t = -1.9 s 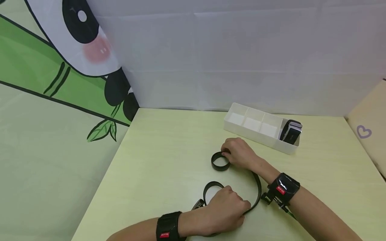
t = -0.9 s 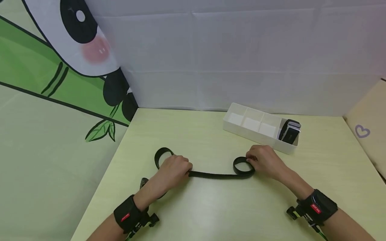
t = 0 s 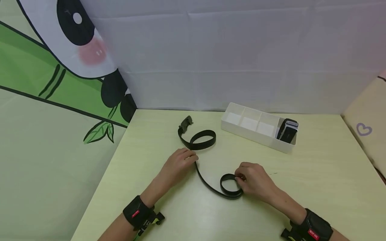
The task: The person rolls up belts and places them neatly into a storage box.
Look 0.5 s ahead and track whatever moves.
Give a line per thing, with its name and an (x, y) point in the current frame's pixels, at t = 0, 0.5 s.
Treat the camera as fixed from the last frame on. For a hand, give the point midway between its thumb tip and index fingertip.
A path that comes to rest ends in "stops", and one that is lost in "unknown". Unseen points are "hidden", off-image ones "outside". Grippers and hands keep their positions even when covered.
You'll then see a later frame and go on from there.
black belt with metal buckle: (199, 174) (191, 176)
left hand: (189, 161) (191, 195)
right hand: (230, 178) (223, 189)

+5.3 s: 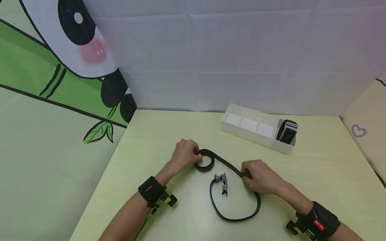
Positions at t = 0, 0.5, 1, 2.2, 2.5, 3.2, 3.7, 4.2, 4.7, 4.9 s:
black belt with metal buckle: (223, 162) (223, 164) (223, 168) (219, 170) (220, 171) (216, 155) (217, 155) (219, 164) (220, 167) (221, 166)
left hand: (193, 155) (201, 152) (206, 154) (208, 155) (208, 156) (217, 172) (216, 171) (214, 178) (216, 181) (214, 182)
right hand: (237, 177) (218, 188) (209, 186) (222, 169) (220, 169) (220, 169) (221, 171) (220, 165) (212, 164) (217, 162)

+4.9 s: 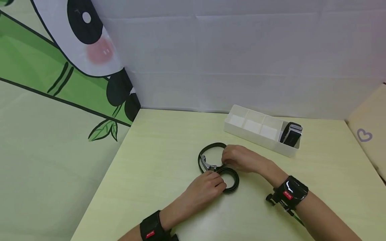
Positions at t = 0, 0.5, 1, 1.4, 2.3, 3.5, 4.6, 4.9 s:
black belt with metal buckle: (223, 169) (218, 175) (213, 161) (219, 156) (226, 155) (228, 157) (222, 152) (223, 154)
left hand: (215, 185) (205, 193) (196, 175) (202, 165) (209, 167) (215, 170) (217, 171) (218, 172)
right hand: (219, 165) (241, 165) (248, 181) (228, 201) (231, 168) (224, 174) (220, 168) (221, 170)

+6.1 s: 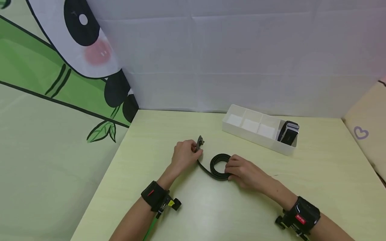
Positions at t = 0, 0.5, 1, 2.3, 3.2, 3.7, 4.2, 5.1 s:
black belt with metal buckle: (215, 167) (211, 169) (214, 172) (217, 168) (223, 176) (225, 170) (230, 169) (262, 143)
left hand: (193, 149) (205, 147) (222, 152) (215, 158) (218, 164) (220, 158) (226, 156) (252, 141)
right hand: (221, 175) (216, 179) (215, 181) (216, 180) (225, 158) (227, 157) (229, 161) (261, 139)

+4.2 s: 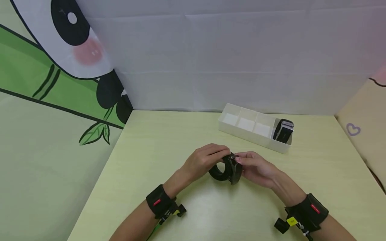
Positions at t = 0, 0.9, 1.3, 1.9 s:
black belt with metal buckle: (226, 169) (258, 142) (267, 128) (270, 117)
left hand: (222, 156) (247, 141) (257, 128) (261, 115)
right hand: (225, 161) (257, 138) (264, 124) (269, 114)

